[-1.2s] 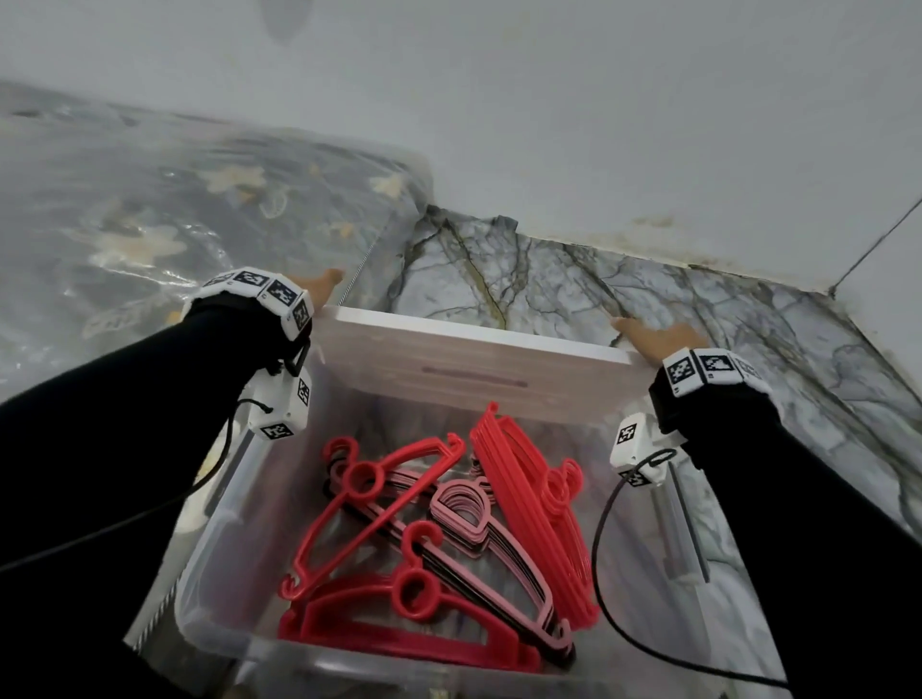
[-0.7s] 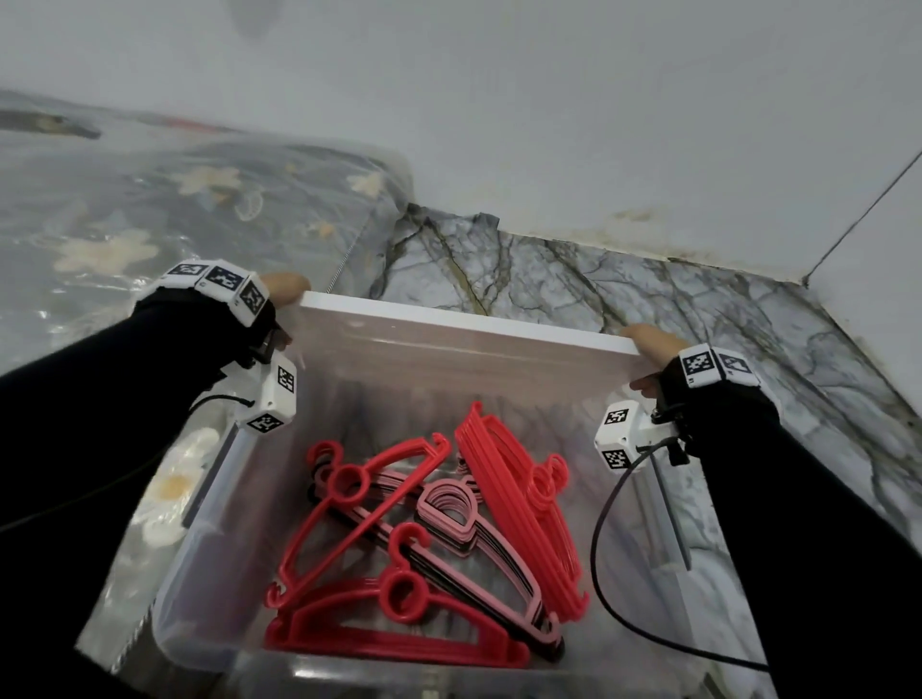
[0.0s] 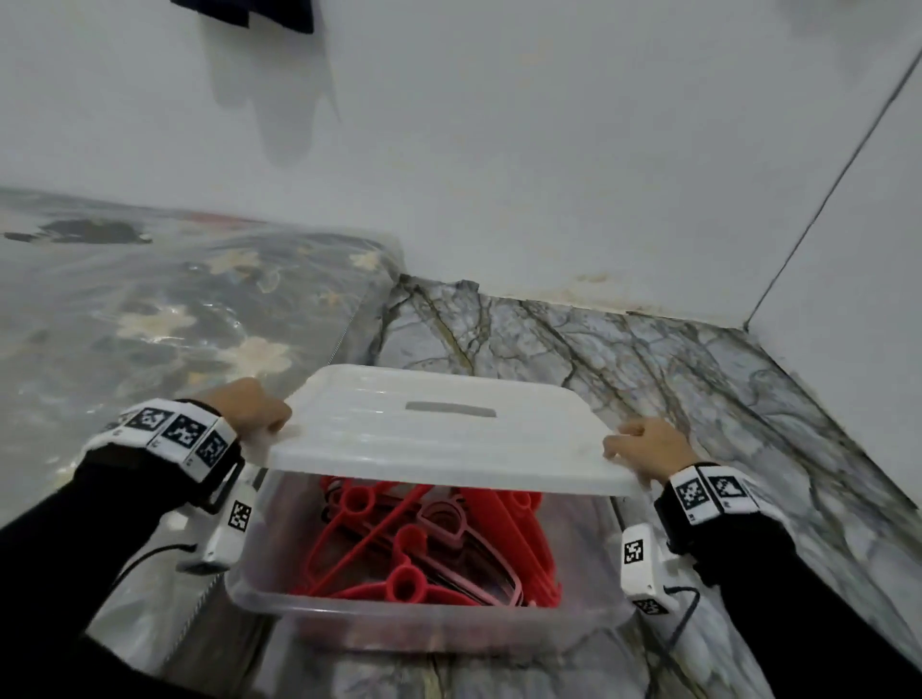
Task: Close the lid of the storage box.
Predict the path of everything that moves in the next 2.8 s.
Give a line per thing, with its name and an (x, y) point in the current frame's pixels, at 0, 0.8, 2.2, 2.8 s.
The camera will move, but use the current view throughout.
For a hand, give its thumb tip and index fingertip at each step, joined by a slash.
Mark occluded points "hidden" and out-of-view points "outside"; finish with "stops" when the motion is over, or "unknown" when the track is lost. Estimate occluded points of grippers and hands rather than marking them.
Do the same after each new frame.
white plastic storage box lid: (449, 425) (438, 490) (444, 474) (448, 471)
left hand: (274, 421)/(265, 430) (289, 488)/(265, 482) (355, 463)/(333, 434) (393, 357)/(388, 349)
right hand: (605, 448)/(619, 449) (594, 503)/(616, 496) (533, 477)/(550, 451) (543, 392)/(544, 405)

